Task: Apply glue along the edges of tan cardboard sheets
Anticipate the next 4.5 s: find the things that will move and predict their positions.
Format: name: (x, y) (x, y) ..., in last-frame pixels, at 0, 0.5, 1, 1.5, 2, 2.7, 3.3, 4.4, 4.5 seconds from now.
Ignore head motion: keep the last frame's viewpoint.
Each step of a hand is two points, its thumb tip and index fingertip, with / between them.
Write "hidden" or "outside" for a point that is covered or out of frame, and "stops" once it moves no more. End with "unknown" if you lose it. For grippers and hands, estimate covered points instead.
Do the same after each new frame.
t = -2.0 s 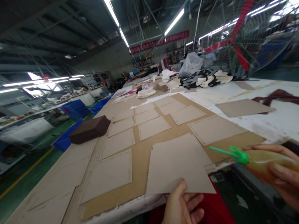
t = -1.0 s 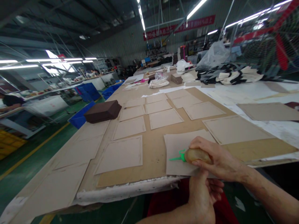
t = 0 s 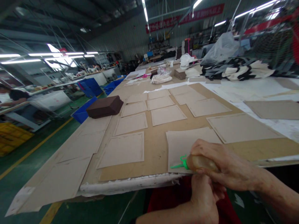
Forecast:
glue bottle with green nozzle: (200, 163) (198, 156) (194, 141) (192, 134) (193, 137) (193, 131) (188, 129) (204, 128) (218, 128)
tan cardboard sheet: (190, 149) (190, 148) (195, 155) stops
left hand: (211, 172)/(216, 174) (208, 164)/(220, 177) (203, 165)/(219, 176) (206, 162)/(220, 178) (203, 164)/(220, 178) (203, 164)/(220, 178) (205, 163)/(219, 178) stops
right hand: (199, 169)/(196, 167) (195, 158)/(194, 153) (192, 144)/(190, 138) (189, 139)/(187, 132) (191, 142)/(189, 136) (190, 137)/(189, 131) (187, 133)/(187, 127) (202, 133)/(201, 125) (215, 133)/(215, 126)

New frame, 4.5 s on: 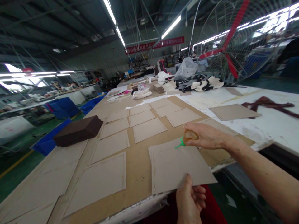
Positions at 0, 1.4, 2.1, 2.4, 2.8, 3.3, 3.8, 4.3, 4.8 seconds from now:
glue bottle with green nozzle: (190, 138) (211, 136) (205, 140) (219, 143) (217, 142) (225, 148) (242, 163) (261, 179) (258, 174)
left hand: (188, 173)/(199, 185) (188, 174)/(200, 185) (188, 174)/(198, 183) (189, 174)/(197, 182) (189, 174)/(196, 182) stops
right hand: (188, 143)/(187, 136) (206, 141)/(205, 134) (203, 144)/(201, 136) (218, 149)/(215, 141) (217, 150)/(214, 141) (223, 155)/(219, 146) (242, 173)/(231, 158) (257, 187)/(243, 167) (258, 186)/(245, 165)

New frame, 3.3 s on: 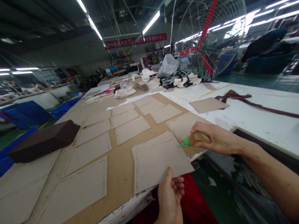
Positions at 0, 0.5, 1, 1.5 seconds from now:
glue bottle with green nozzle: (199, 139) (211, 150) (225, 162) (223, 158)
right hand: (198, 146)/(194, 138) (212, 159)/(204, 147) (223, 169)/(212, 154) (224, 168)/(214, 152)

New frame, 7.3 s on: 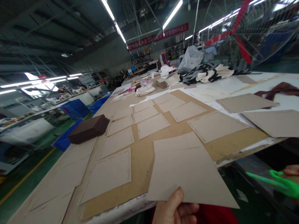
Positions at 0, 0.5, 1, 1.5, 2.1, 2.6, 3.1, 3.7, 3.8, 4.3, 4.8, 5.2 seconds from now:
glue bottle with green nozzle: hidden (257, 161) (233, 157) (203, 158) (183, 178) (179, 173) (177, 166) (178, 164) (177, 158) (173, 145) (177, 156) (171, 141)
tan cardboard sheet: (186, 174) (177, 158) (189, 177) (184, 161) (179, 161) (178, 159) (178, 159) (182, 160) (182, 160) (185, 163) stops
left hand: (182, 188)/(184, 187) (181, 172)/(182, 170) (184, 191)/(192, 195) (183, 178)/(191, 180) (187, 181)/(191, 180) (188, 182)/(192, 180) (184, 176)/(191, 177) (183, 174)/(192, 179) stops

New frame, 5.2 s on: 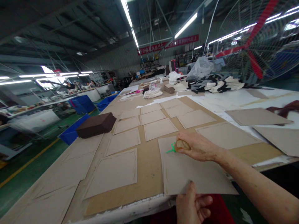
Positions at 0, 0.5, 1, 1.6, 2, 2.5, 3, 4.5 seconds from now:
glue bottle with green nozzle: (182, 146) (178, 143) (190, 142) (210, 140) (212, 140) (212, 141) (229, 141) (270, 173)
right hand: (181, 150)/(180, 144) (178, 149)/(178, 142) (188, 148)/(187, 140) (206, 146)/(205, 139) (209, 146)/(208, 138) (211, 146)/(209, 138) (227, 147)/(225, 138) (266, 181)/(254, 165)

